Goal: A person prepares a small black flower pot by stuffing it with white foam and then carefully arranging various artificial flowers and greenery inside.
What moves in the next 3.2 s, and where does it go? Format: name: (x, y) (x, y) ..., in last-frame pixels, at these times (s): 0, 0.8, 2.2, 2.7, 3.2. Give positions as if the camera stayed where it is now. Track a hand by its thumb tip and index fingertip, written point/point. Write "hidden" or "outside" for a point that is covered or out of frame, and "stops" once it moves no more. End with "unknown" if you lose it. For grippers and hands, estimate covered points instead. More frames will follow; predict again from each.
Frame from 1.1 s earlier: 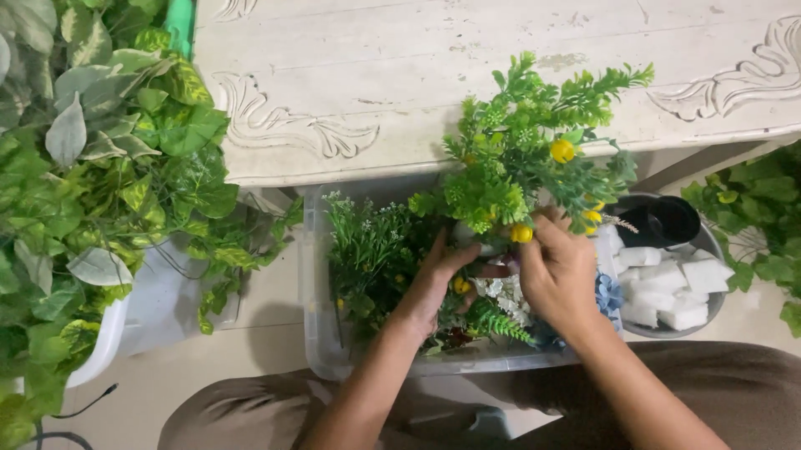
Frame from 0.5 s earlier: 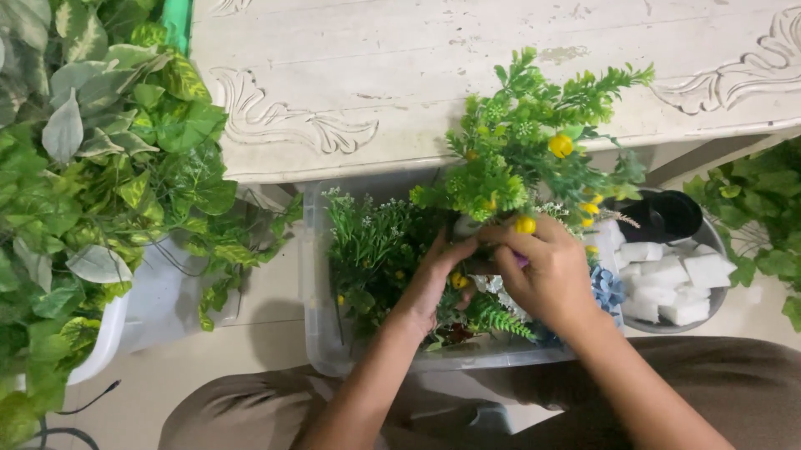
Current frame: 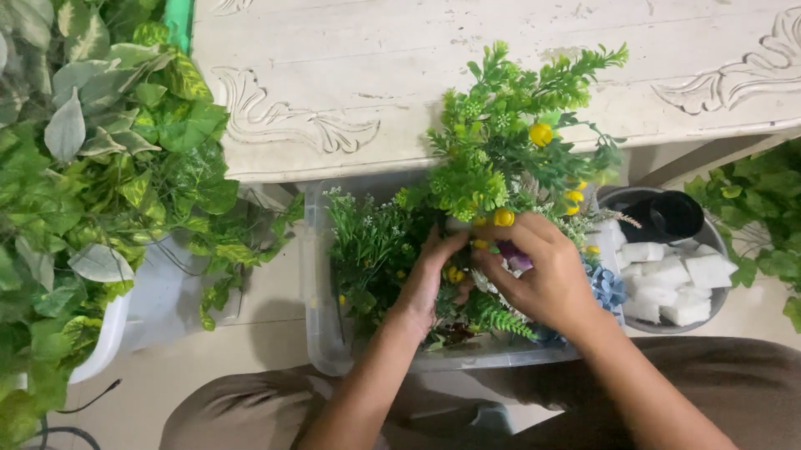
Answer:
small pot of artificial greenery and yellow flowers: (499, 153) (483, 138) (482, 128) (497, 139) (499, 139)
right hand: (484, 251)/(482, 237) (464, 299)/(458, 286) (519, 212)/(524, 203) (506, 216)/(513, 205) (503, 231)/(514, 204)

